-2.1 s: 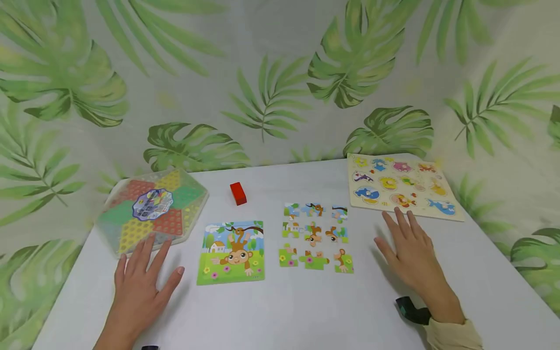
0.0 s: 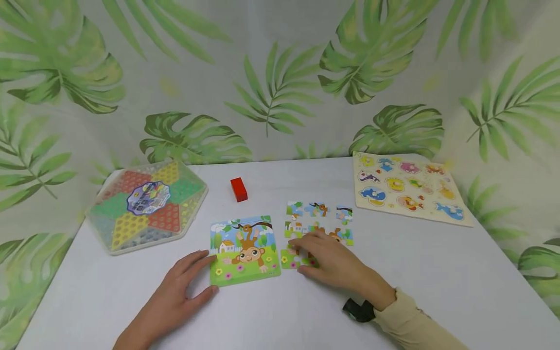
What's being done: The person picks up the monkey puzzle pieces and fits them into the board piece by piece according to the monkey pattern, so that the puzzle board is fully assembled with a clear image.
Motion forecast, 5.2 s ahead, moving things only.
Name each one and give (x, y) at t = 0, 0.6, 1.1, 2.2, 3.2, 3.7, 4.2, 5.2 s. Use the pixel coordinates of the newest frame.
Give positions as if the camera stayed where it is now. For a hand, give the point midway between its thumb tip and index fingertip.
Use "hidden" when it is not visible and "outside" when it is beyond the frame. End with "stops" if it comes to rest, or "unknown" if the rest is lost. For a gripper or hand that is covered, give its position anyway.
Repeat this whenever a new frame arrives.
green corner jigsaw piece with flowers: (290, 259) (290, 259) (289, 256) (274, 254) (247, 262) (234, 268) (235, 269) (223, 272)
right hand: (298, 256) (298, 256) (298, 254) (284, 252) (257, 261) (245, 266) (245, 266) (235, 272)

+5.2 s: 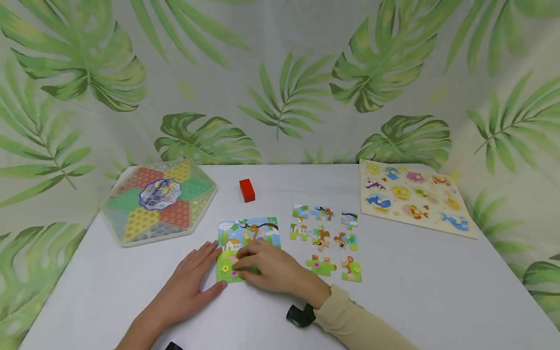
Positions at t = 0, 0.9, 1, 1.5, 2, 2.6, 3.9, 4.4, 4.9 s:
right hand: (241, 270) (241, 270) (242, 270) (252, 265) (289, 256) (308, 252) (323, 268) stops

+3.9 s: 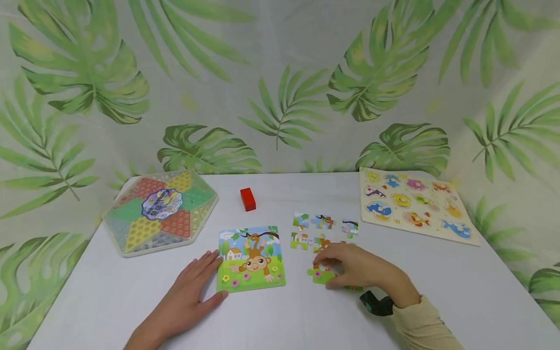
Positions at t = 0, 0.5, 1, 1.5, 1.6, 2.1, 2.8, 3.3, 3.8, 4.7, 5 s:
green edge jigsaw piece with pink flower: (323, 276) (322, 277) (322, 276) (322, 274) (321, 274) (315, 273) (294, 247) (283, 254) (278, 261) (258, 273) (257, 274)
right hand: (323, 275) (323, 276) (324, 276) (323, 273) (323, 273) (317, 270) (296, 245) (286, 253) (281, 259) (262, 265) (262, 270)

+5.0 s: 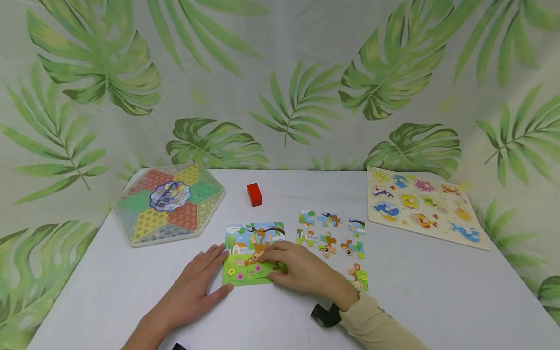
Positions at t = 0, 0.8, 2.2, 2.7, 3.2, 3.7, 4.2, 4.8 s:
right hand: (268, 266) (264, 272) (265, 266) (265, 268) (264, 268) (270, 262) (290, 264) (311, 276)

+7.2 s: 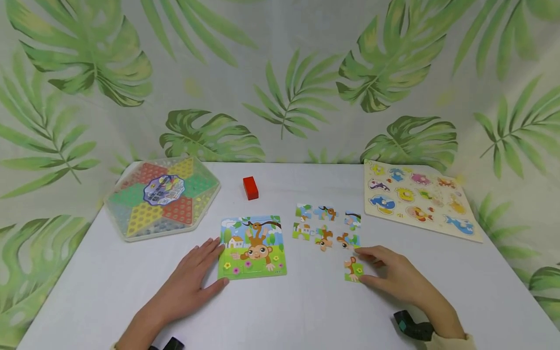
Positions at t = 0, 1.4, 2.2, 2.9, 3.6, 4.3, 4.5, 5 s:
corner jigsaw piece with monkey ear and yellow flower: (353, 270) (354, 271) (348, 265) (337, 255) (324, 242) (310, 243) (309, 245) (299, 248)
right hand: (359, 264) (356, 269) (352, 263) (342, 252) (329, 238) (314, 241) (313, 242) (305, 245)

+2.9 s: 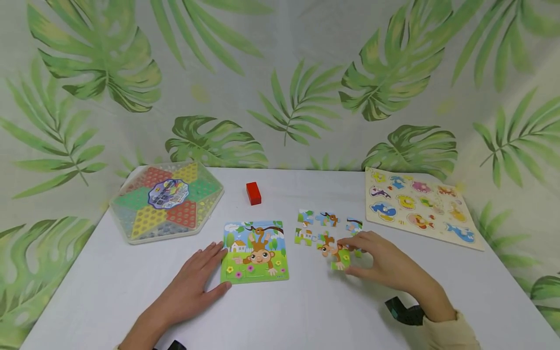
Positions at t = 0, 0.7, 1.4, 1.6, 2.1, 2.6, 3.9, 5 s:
corner jigsaw piece with monkey ear and yellow flower: (339, 259) (327, 245) (313, 246) (312, 248) (302, 252) (289, 261) (280, 268) (278, 272)
right hand: (344, 257) (331, 242) (316, 245) (315, 246) (308, 250) (295, 260) (281, 267) (282, 273)

